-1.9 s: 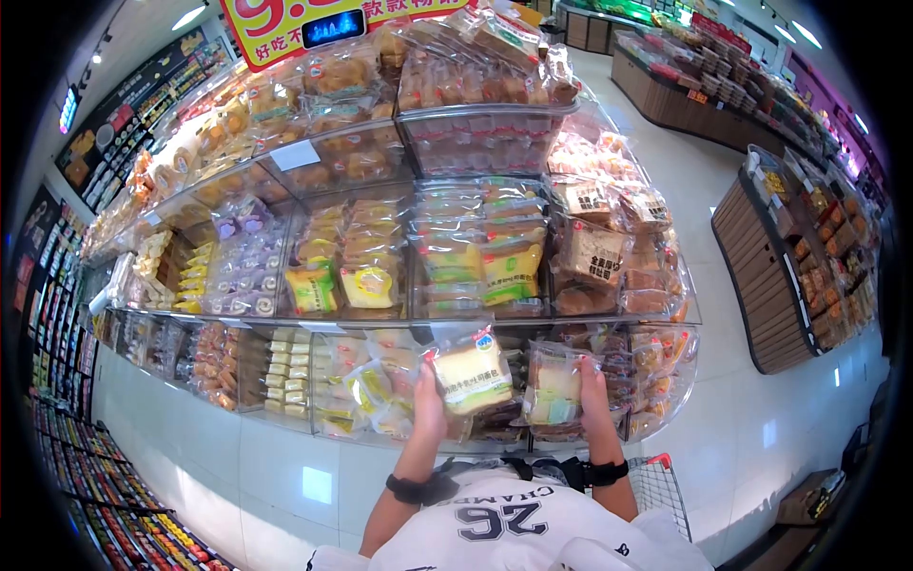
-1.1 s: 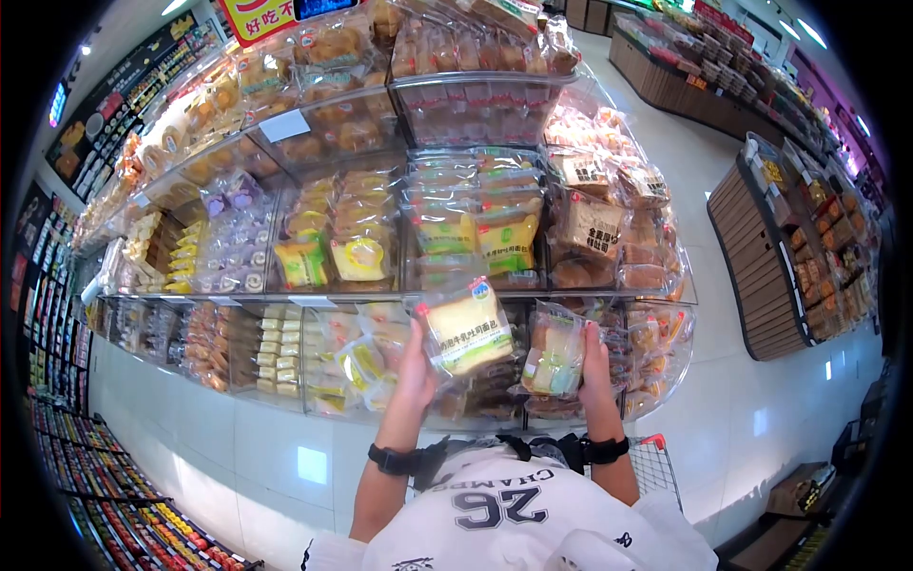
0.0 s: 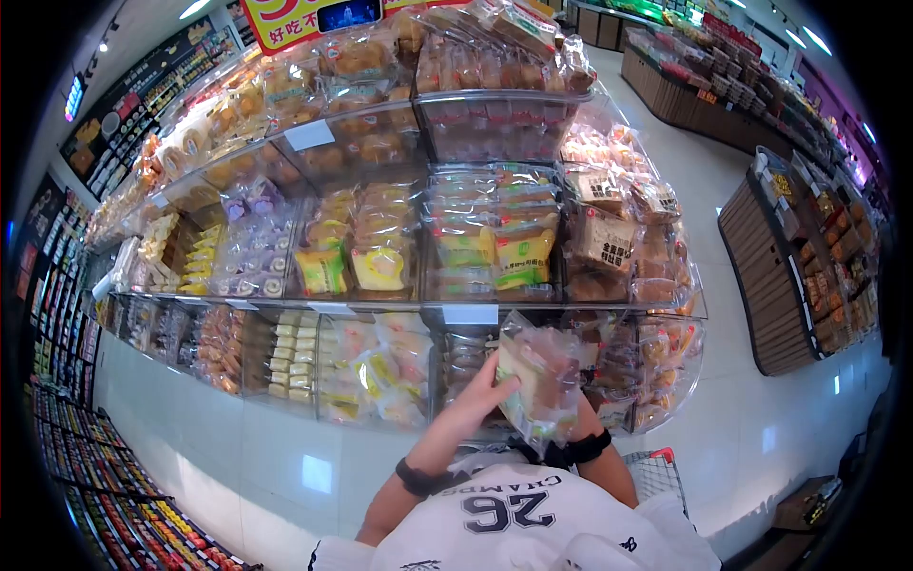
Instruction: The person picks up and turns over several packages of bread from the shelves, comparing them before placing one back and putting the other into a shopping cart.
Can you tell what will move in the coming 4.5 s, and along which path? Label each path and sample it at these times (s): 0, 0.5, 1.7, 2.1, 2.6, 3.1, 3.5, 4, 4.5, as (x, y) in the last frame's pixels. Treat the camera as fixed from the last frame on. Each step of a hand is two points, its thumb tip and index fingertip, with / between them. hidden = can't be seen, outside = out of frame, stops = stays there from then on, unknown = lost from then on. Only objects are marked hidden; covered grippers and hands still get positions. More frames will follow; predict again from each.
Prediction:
clear-wrapped milk toast bread package: (531, 380) (487, 352) (487, 328) (488, 297) (525, 259) (526, 235) (489, 224) (503, 237) (455, 218)
clear-wrapped milk toast bread package: (562, 374) (565, 364) (579, 350) (582, 345) (597, 335) (596, 346) (595, 349) (591, 348) (583, 349)
left hand: (517, 378)/(512, 347) (465, 353)/(464, 339) (470, 338)/(437, 299) (447, 283)/(437, 262) (475, 241)/(486, 230) (511, 283)/(419, 186) (514, 276)/(422, 195) (479, 278)/(454, 223) (393, 224)/(435, 194)
right hand: (547, 351)/(521, 348) (600, 332)/(573, 335) (617, 321)/(593, 318) (620, 315)/(598, 309) (642, 318)/(623, 311) (635, 329)/(620, 324) (632, 331)/(618, 326) (630, 332)/(614, 326) (623, 329)/(608, 325)

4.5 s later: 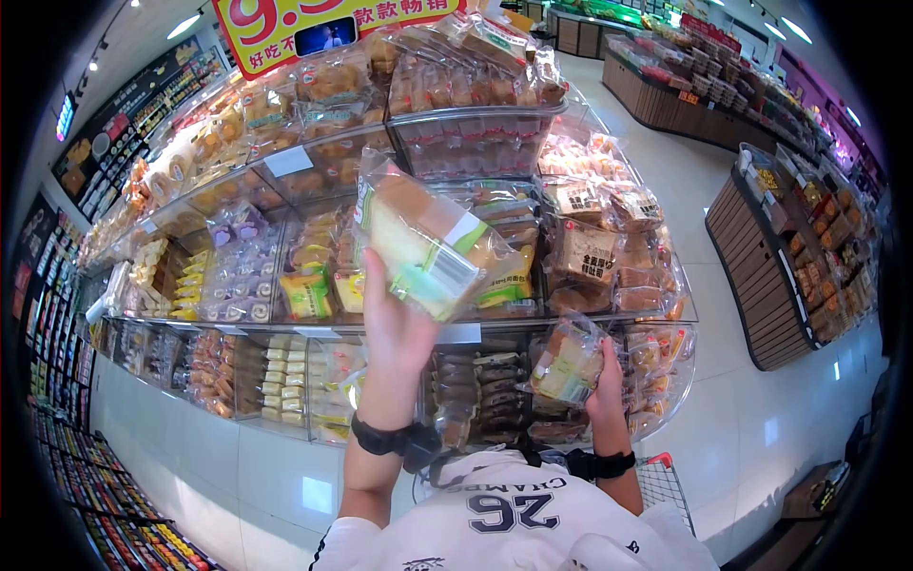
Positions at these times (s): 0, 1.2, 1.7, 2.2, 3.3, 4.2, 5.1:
clear-wrapped milk toast bread package: (424, 243) (402, 311) (449, 324) (470, 338) (484, 347) (497, 313) (499, 320)
clear-wrapped milk toast bread package: (568, 363) (570, 366) (569, 354) (545, 347) (521, 387) (503, 362) (506, 369)
left hand: (362, 252)/(404, 219) (402, 273)/(486, 257) (442, 308)/(507, 329) (469, 320)/(502, 318) (481, 321)/(519, 323) (482, 343)/(461, 309) (481, 352)/(450, 323)
right hand: (607, 340)/(592, 337) (610, 343)/(594, 338) (610, 326)/(589, 324) (602, 327)/(578, 318) (546, 392)/(540, 325) (525, 360)/(533, 314) (551, 327)/(535, 301)

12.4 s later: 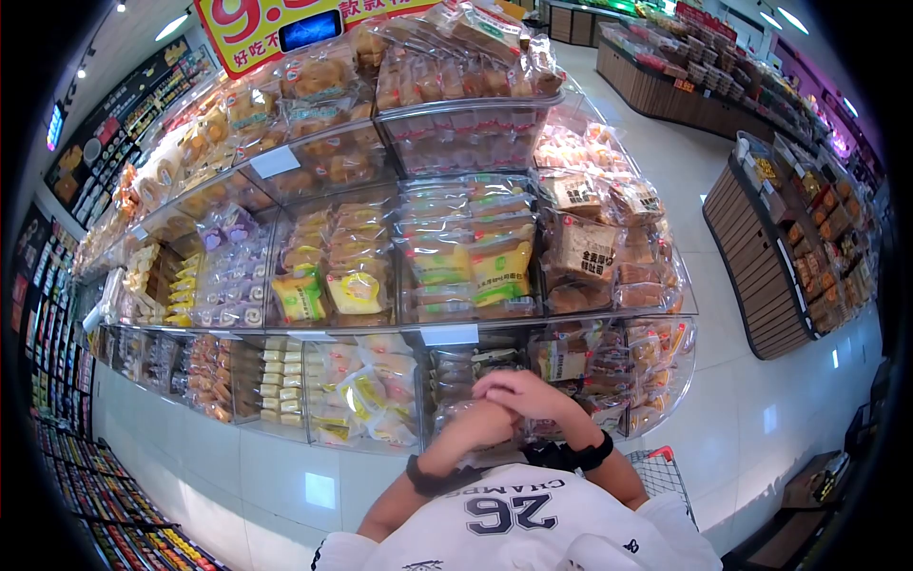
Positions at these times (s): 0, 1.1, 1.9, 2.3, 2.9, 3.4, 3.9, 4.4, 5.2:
clear-wrapped milk toast bread package: hidden (500, 348) (519, 357) (508, 354) hidden hidden hidden hidden hidden
clear-wrapped milk toast bread package: hidden (506, 389) (528, 392) (516, 382) hidden hidden hidden hidden hidden
left hand: (511, 432)/(513, 418) (480, 368)/(468, 350) (301, 206)/(296, 204) (253, 42)/(249, 39) (291, 47)/(301, 15) (290, 33)/(301, 15) (290, 34)/(301, 16) (288, 35)/(301, 16) (291, 41)/(308, 14)
right hand: (489, 395)/(479, 389) (538, 338)/(526, 330) (532, 384)/(547, 337) (516, 371)/(538, 344) (507, 381)/(525, 362) (520, 362)/(534, 361) (520, 380)/(530, 361) (523, 381)/(531, 370) (515, 375)/(533, 363)

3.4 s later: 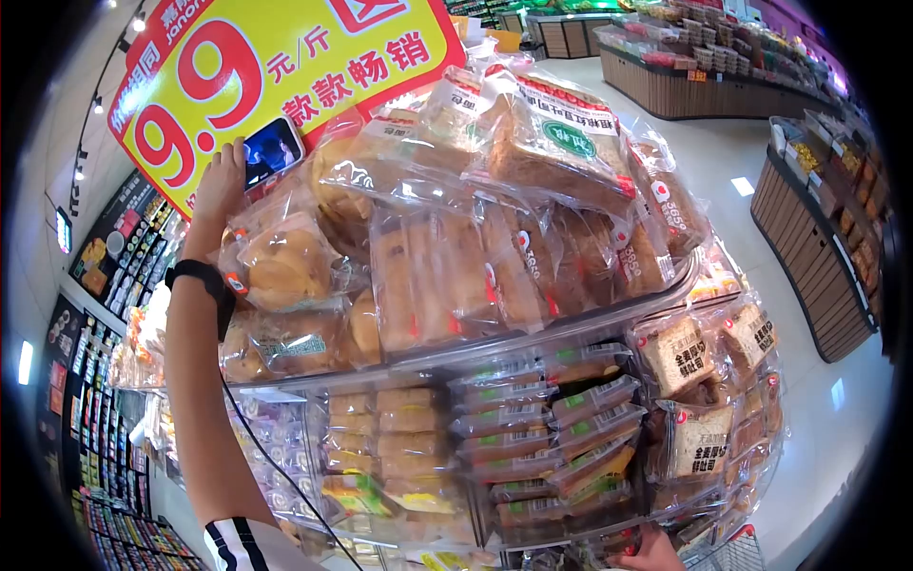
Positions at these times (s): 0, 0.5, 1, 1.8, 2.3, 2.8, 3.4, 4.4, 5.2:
left hand: (233, 168)/(238, 137) (234, 168)/(238, 137) (232, 171)/(238, 138) (235, 185)/(242, 138) (226, 173)/(233, 128) (264, 169)/(291, 134) (261, 179)/(262, 131) outside outside
right hand: (614, 557)/(628, 547) (612, 554)/(623, 532) (614, 549)/(622, 536) (607, 554)/(626, 534) (606, 555)/(625, 535) (604, 555)/(620, 525) (605, 558)/(623, 531) outside/(631, 545) outside/(635, 552)

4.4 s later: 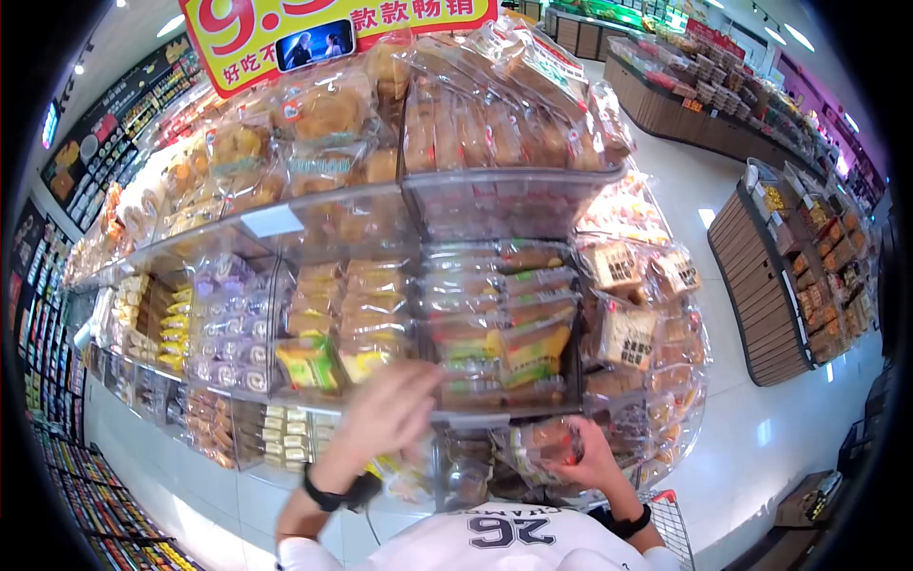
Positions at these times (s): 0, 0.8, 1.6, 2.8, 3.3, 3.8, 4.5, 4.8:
clear-wrapped milk toast bread package: (542, 440) (544, 426) (554, 429) (583, 495) (652, 511) hidden hidden hidden
clear-wrapped milk toast bread package: (541, 470) (540, 465) (553, 472) (579, 521) (636, 527) hidden hidden hidden
left hand: (427, 402)/(438, 374) (504, 429)/(504, 413) (508, 429)/(514, 415) (572, 521)/(595, 469) (599, 502)/(596, 473) (554, 499)/(552, 480) (541, 490)/(539, 475) (506, 482)/(512, 459)
right hand: (551, 465)/(568, 422) (550, 459)/(578, 402) (606, 433)/(591, 402) (598, 508)/(630, 459) (647, 528)/(652, 519) (598, 528)/(597, 533) (581, 524)/(578, 525) (607, 516)/(600, 522)

